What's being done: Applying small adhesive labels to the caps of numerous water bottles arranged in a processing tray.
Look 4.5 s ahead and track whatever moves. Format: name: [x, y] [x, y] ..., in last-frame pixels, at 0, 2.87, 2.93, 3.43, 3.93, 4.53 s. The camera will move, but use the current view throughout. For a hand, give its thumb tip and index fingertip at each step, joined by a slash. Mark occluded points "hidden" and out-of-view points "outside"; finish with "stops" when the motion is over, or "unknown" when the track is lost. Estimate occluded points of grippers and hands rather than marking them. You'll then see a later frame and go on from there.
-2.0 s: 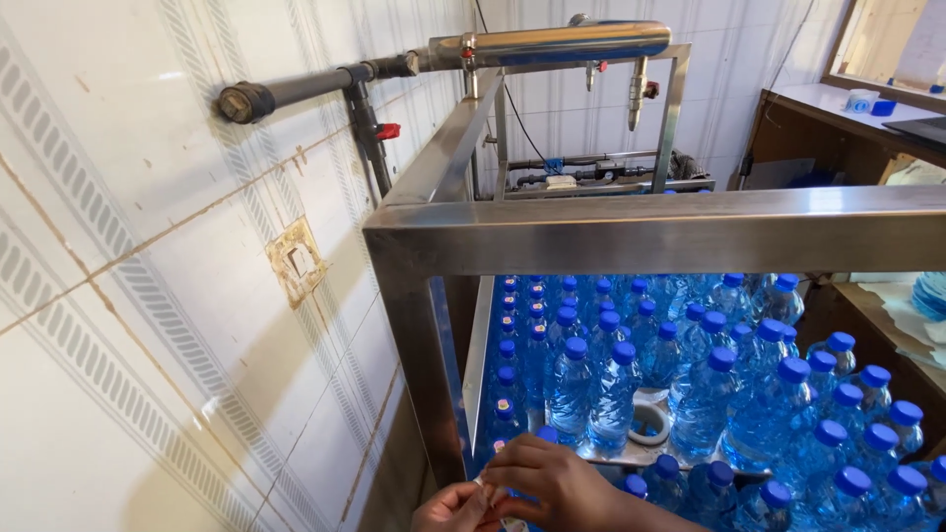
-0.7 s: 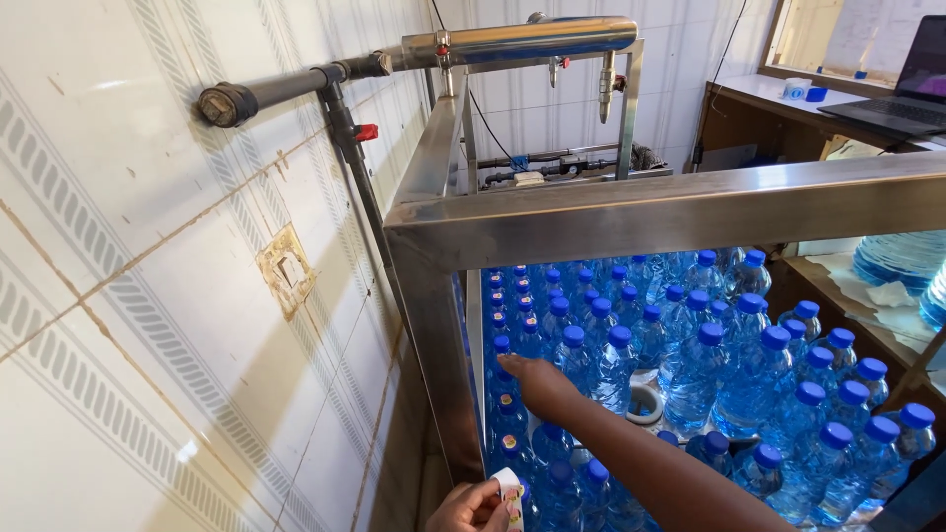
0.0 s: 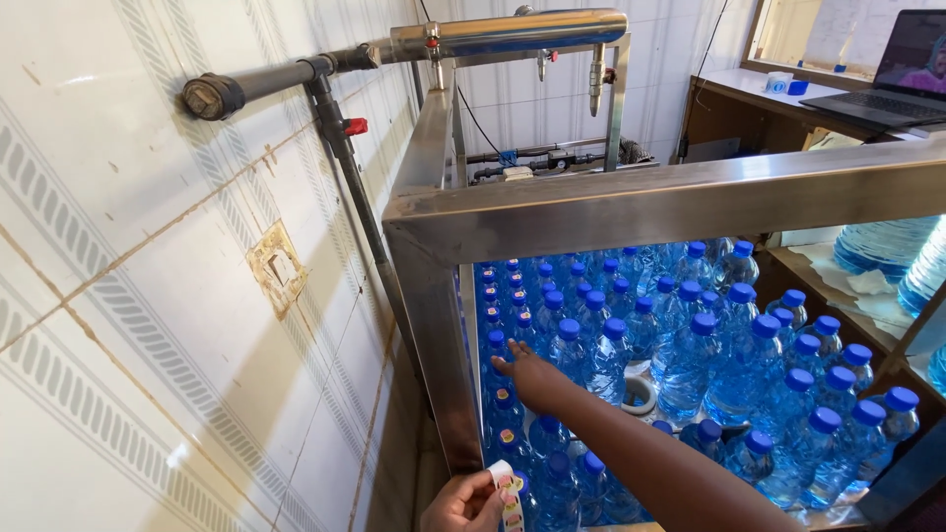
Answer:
white strip of round stickers: [507, 495] hidden hidden hidden [538, 483] [529, 494]
right hand: [538, 385]/[491, 356] [513, 358]/[506, 334] [514, 358]/[506, 334] [504, 351]/[524, 306] [540, 473]/[527, 455] [552, 394]/[541, 390]

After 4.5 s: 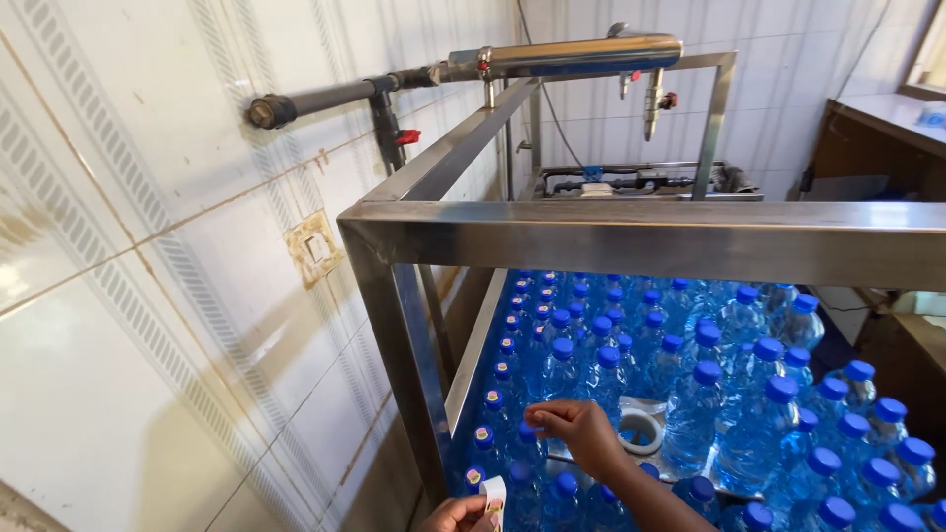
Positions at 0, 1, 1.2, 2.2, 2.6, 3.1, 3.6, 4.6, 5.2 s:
white strip of round stickers: [494, 502] [504, 509] [527, 524] [500, 522] [513, 526] [521, 529] outside outside outside
left hand: [500, 514]/[497, 506] [507, 510]/[507, 509] [536, 530]/[526, 507] [507, 524]/[497, 515] [516, 523]/[510, 515] [519, 517]/[519, 514] outside outside outside
right hand: [533, 412]/[526, 407] [522, 520]/[503, 474] [519, 516]/[508, 506] [520, 494]/[509, 469] [534, 486]/[525, 448] [537, 490]/[520, 448] outside [569, 505]/[554, 473] outside/[552, 525]

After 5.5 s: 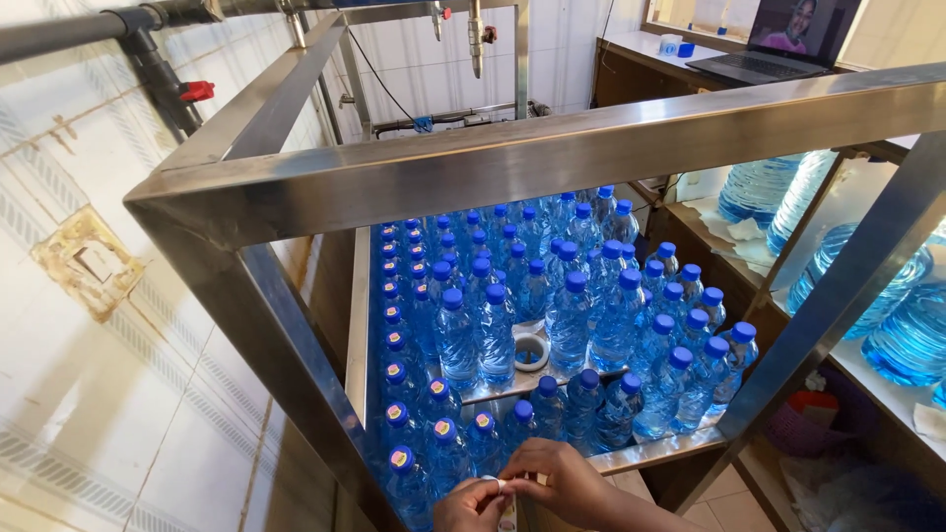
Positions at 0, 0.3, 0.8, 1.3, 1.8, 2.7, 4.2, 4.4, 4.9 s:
white strip of round stickers: [507, 507] [505, 498] [507, 484] [514, 495] [521, 488] [525, 461] [545, 432] [534, 433] [535, 447]
left hand: [511, 497]/[511, 485] [511, 490]/[512, 482] [507, 487]/[513, 480] [514, 486]/[514, 484] [521, 483]/[516, 478] [524, 469]/[528, 456] [550, 401]/[541, 380] [548, 383]/[545, 376] [544, 395]/[548, 385]
right hand: [502, 489]/[498, 483] [507, 483]/[503, 476] [516, 448]/[513, 456] [521, 426]/[514, 399] [524, 425]/[516, 406] [547, 425]/[540, 431] [545, 375]/[540, 381] [547, 379]/[536, 368] [551, 388]/[543, 381]

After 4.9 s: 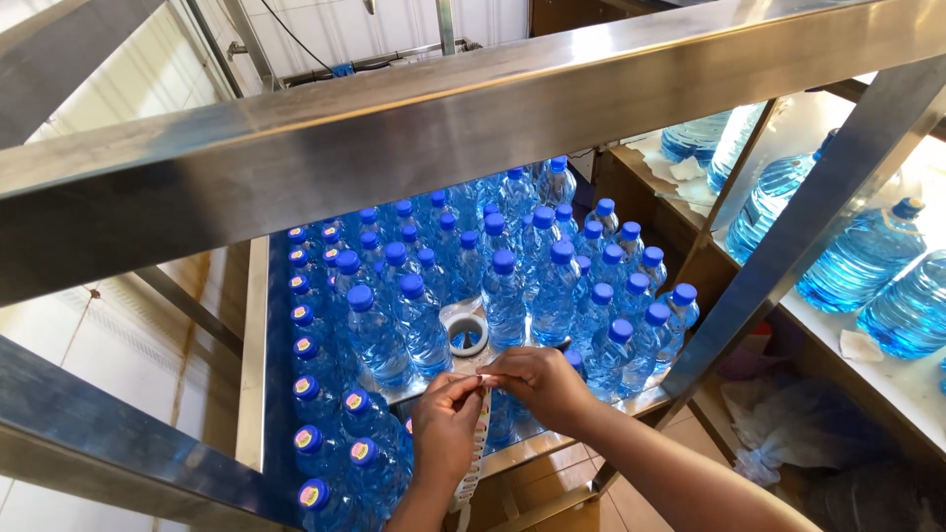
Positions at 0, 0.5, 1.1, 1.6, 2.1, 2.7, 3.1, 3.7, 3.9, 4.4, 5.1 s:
white strip of round stickers: [475, 448] [483, 440] [503, 442] [514, 448] [532, 434] [521, 439] [524, 435] [436, 433] [413, 429] [372, 399] [377, 380]
left hand: [482, 388]/[487, 375] [486, 410]/[484, 395] [500, 416]/[500, 405] [518, 410]/[523, 409] [538, 419]/[540, 414] [526, 411]/[527, 414] [522, 402]/[524, 405] [454, 407]/[447, 399] [419, 418]/[416, 400] [376, 381]/[382, 381] [378, 357]/[386, 359]
right hand: [486, 383]/[478, 376] [536, 346]/[529, 344] [530, 380]/[517, 356] [519, 417]/[513, 389] [579, 375]/[573, 373] [568, 383]/[564, 352] [571, 383]/[570, 353] [439, 423]/[428, 419] [411, 395]/[404, 402] [367, 302]/[348, 280] [369, 303]/[354, 286]

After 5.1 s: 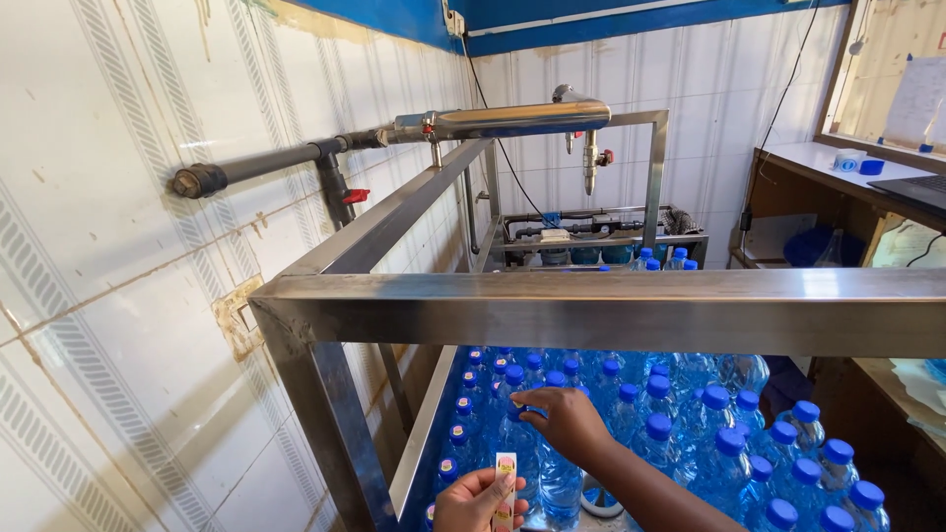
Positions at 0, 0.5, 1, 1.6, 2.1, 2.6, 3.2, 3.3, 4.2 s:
white strip of round stickers: [504, 491] [506, 493] [502, 484] [506, 483] [504, 495] [505, 497] [541, 510] [535, 511] [531, 505]
left hand: [512, 469]/[518, 475] [511, 470]/[518, 474] [496, 463]/[498, 453] [505, 474]/[501, 458] [504, 477]/[499, 469] [498, 474]/[497, 471] [537, 489]/[531, 478] [534, 488]/[533, 477] [529, 487]/[525, 475]
right hand: [519, 416]/[511, 396] [522, 418]/[506, 400] [529, 428]/[513, 400] [509, 429]/[507, 433] [527, 373]/[508, 357] [553, 381]/[518, 359] [528, 477]/[518, 470] [530, 476]/[519, 473] [560, 431]/[551, 403]

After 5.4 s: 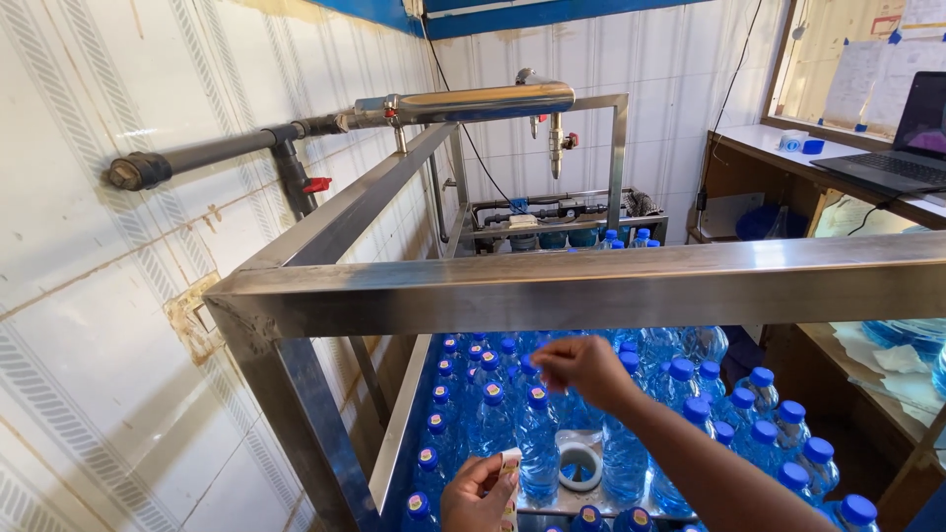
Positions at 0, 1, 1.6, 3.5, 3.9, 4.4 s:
white strip of round stickers: [510, 485] [504, 483] [494, 483] [586, 464] [600, 470] hidden
right hand: [538, 365]/[532, 366] [549, 372]/[526, 354] [489, 391]/[474, 353] [587, 479]/[573, 440] [610, 454]/[603, 457] [642, 365]/[622, 345]

